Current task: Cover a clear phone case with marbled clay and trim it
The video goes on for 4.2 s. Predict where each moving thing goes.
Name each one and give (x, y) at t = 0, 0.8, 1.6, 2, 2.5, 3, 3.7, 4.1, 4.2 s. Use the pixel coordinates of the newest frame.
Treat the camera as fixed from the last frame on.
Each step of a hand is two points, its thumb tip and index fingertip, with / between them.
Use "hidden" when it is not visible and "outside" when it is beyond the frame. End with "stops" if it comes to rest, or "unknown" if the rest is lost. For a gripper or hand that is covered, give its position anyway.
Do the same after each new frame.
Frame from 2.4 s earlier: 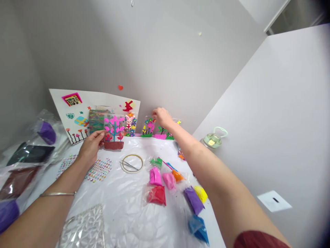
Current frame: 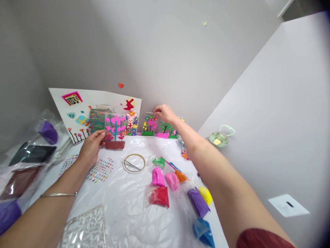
phone case with pink clay tree and brown base: (115, 132) (115, 131) (116, 132) (115, 131) (116, 131) (119, 131) (110, 128) (107, 127) (107, 126)
phone case with clay flowers and green grass: (150, 125) (151, 125) (150, 125) (149, 125) (149, 124) (145, 131) stops
left hand: (106, 130)/(107, 130) (106, 130)/(108, 130) (106, 130)/(107, 130) (106, 130)/(108, 130) (107, 130)/(108, 130) (111, 131)/(112, 131) (101, 127)/(102, 127) (99, 127)/(99, 126) (99, 127)/(98, 126)
right hand: (154, 113)/(154, 115) (153, 114)/(154, 116) (157, 114)/(153, 114) (156, 115)/(153, 116) (154, 118)/(150, 118) (130, 136)/(127, 135) (128, 136)/(128, 136) (125, 142)/(125, 142) (123, 144)/(123, 143)

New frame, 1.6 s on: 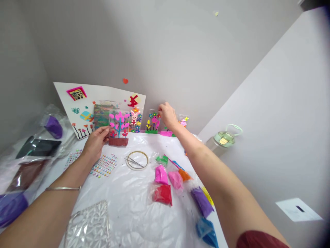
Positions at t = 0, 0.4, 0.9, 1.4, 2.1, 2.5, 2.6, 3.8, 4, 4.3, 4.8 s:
phone case with pink clay tree and brown base: (119, 128) (119, 128) (119, 128) (123, 128) (114, 124) (111, 124) stops
phone case with clay flowers and green grass: (154, 122) (153, 122) (153, 121) (149, 128) stops
left hand: (110, 126)/(111, 127) (110, 126)/(111, 127) (110, 126)/(112, 127) (115, 127)/(116, 127) (105, 123)/(106, 123) (102, 123)/(103, 122) (103, 123)/(102, 122) (101, 130)/(103, 123) (100, 130)/(103, 124) (103, 125)/(101, 124) (102, 123)/(100, 122)
right hand: (161, 111)/(157, 111) (160, 112)/(157, 114) (158, 115)/(153, 115) (133, 133)/(130, 132) (132, 133)/(131, 133) (128, 139)/(128, 138) (127, 141)/(126, 140) (144, 112)/(138, 110) (144, 112)/(138, 110) (143, 112)/(139, 111) (140, 109)/(138, 106)

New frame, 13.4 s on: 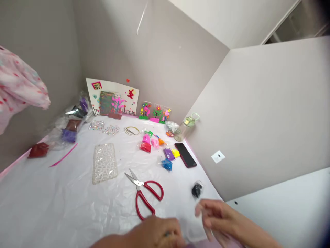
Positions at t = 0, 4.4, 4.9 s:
phone case with pink clay tree and brown base: (117, 107) (132, 109) (132, 110)
smooth clear phone case (clay bunny design): (219, 233) (127, 145) (127, 145)
right hand: (199, 225)/(196, 224) (135, 109)/(134, 110) (135, 109)/(135, 111)

